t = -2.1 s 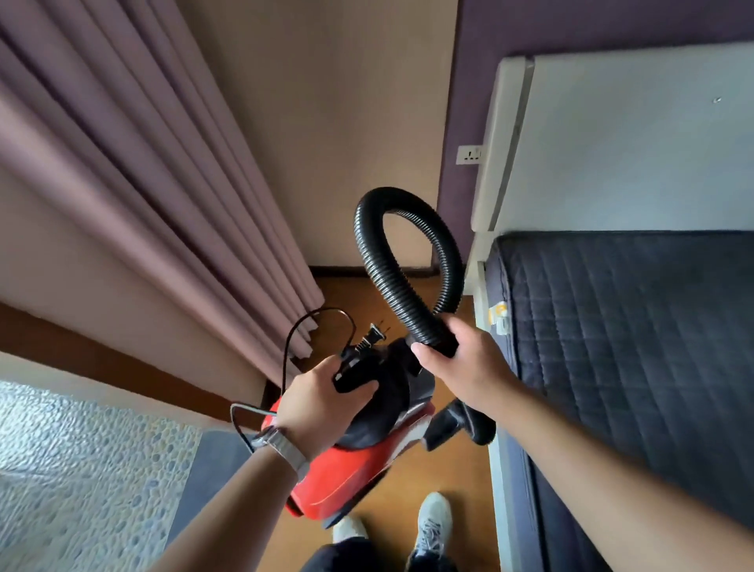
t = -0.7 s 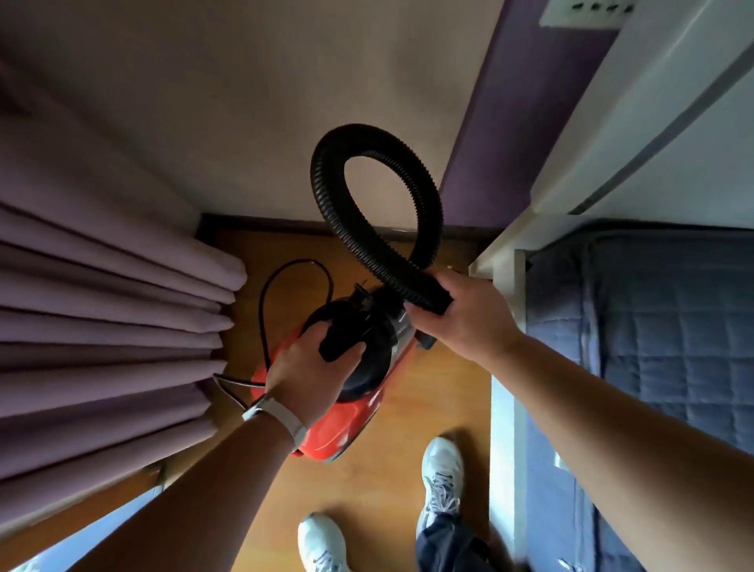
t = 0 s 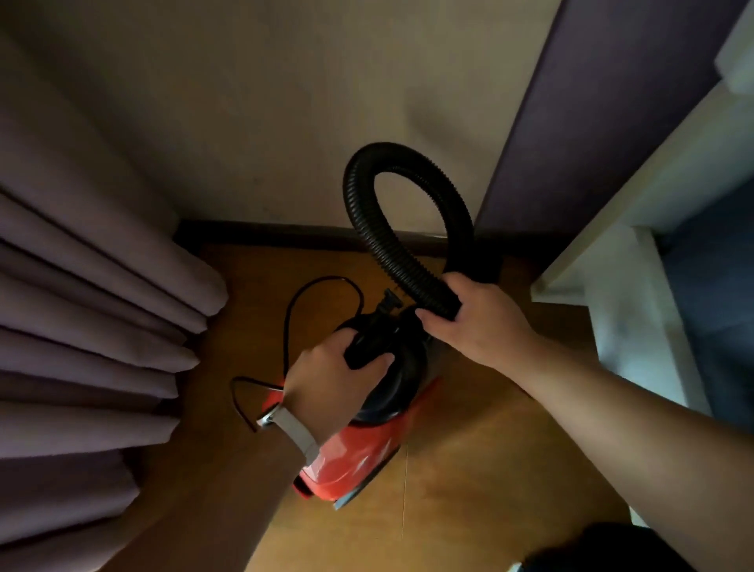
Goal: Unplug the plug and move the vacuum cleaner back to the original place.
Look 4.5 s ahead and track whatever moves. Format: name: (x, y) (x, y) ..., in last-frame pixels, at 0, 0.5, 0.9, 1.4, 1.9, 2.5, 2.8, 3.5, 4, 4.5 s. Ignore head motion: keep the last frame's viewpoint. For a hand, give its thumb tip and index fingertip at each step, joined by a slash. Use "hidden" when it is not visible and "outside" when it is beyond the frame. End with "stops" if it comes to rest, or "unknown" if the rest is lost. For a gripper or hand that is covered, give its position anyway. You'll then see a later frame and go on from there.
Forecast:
red and black vacuum cleaner with hose: (359, 413) (359, 407) (360, 410) (345, 424) (334, 438) (329, 442) (315, 456) (310, 484) (299, 476) (306, 448)
black power cord with plug: (309, 285) (298, 302) (288, 305) (277, 388) (218, 437) (190, 475) (177, 465) outside outside outside
left hand: (386, 350)/(371, 349) (382, 352)/(363, 346) (350, 359)/(347, 358) (287, 396)/(291, 404) (221, 441)/(224, 447) (192, 475)/(198, 466) (161, 473)/(169, 454) (184, 496)/(196, 463) (129, 438)/(139, 447) (152, 444)/(166, 421)
right hand: (415, 309)/(432, 294) (404, 331)/(416, 315) (389, 344)/(394, 308) (362, 375)/(358, 342) (319, 427)/(315, 399) (328, 436)/(343, 411) (319, 443)/(342, 409) (333, 453)/(361, 423) (326, 441)/(357, 414) (347, 388)/(380, 385)

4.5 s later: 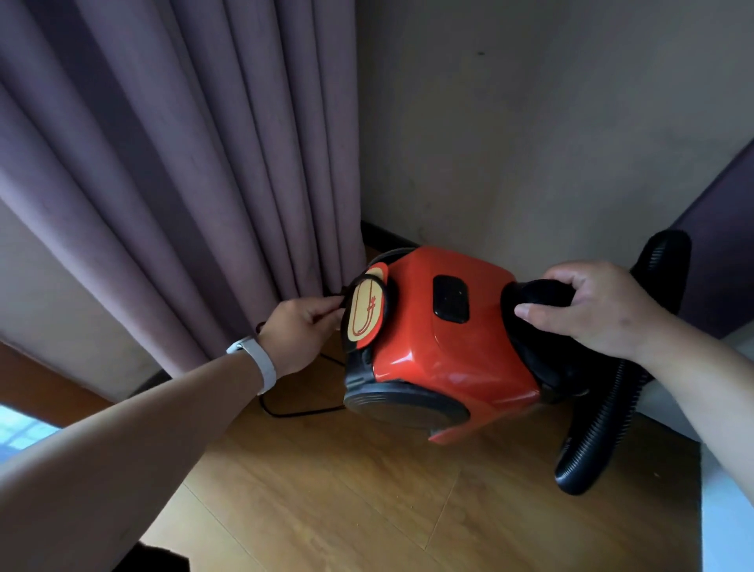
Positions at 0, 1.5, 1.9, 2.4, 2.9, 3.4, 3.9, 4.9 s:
red and black vacuum cleaner with hose: (462, 342) (459, 339) (476, 328) (455, 355) (453, 367) (463, 346) (477, 341) (453, 369)
black power cord with plug: (280, 410) (285, 414) (291, 417) (291, 396) (290, 391) (300, 403) (307, 418) (331, 407)
left hand: (343, 310)/(360, 299) (337, 327)/(333, 333) (368, 335)/(352, 334) (395, 333)/(375, 308) (361, 307)/(356, 306) (340, 316)/(337, 329) (364, 351)/(348, 362) (370, 317)/(370, 314)
right hand: (514, 309)/(540, 315) (501, 307)/(526, 315) (510, 293)/(532, 299) (487, 332)/(519, 331) (488, 347)/(518, 342) (504, 318)/(534, 324) (503, 301)/(537, 312) (483, 349)/(509, 338)

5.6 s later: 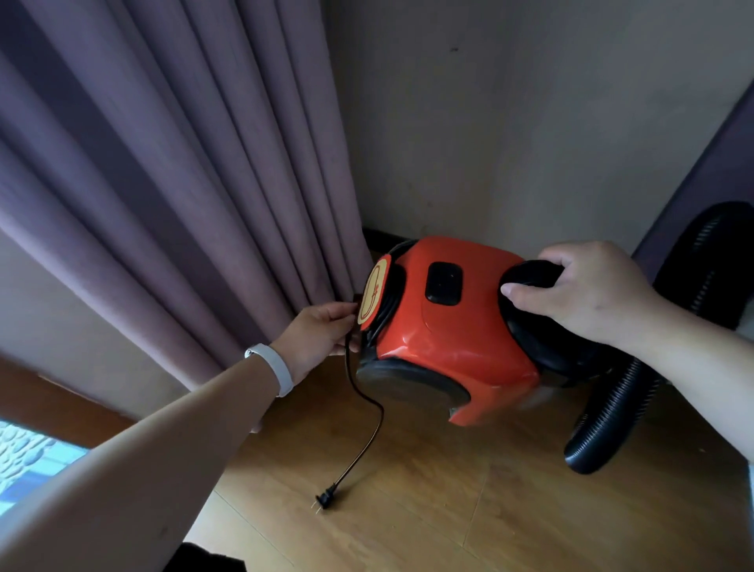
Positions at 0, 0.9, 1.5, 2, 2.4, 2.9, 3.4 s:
red and black vacuum cleaner with hose: (465, 328) (470, 335) (464, 362) (472, 364) (481, 366) (484, 371) (474, 365)
black power cord with plug: (375, 413) (370, 337) (288, 359) (336, 395) (389, 428) (420, 412) (412, 424)
left hand: (351, 320)/(370, 314) (391, 349)/(379, 338) (363, 318)/(374, 312) (361, 333)/(376, 329) (391, 394)/(405, 383) (416, 439)/(420, 444) (411, 455)/(411, 443)
right hand: (502, 287)/(536, 293) (497, 301)/(530, 302) (491, 333)/(518, 322) (493, 328)/(527, 323) (488, 331)/(520, 328) (478, 355)/(507, 343) (465, 351)/(490, 339)

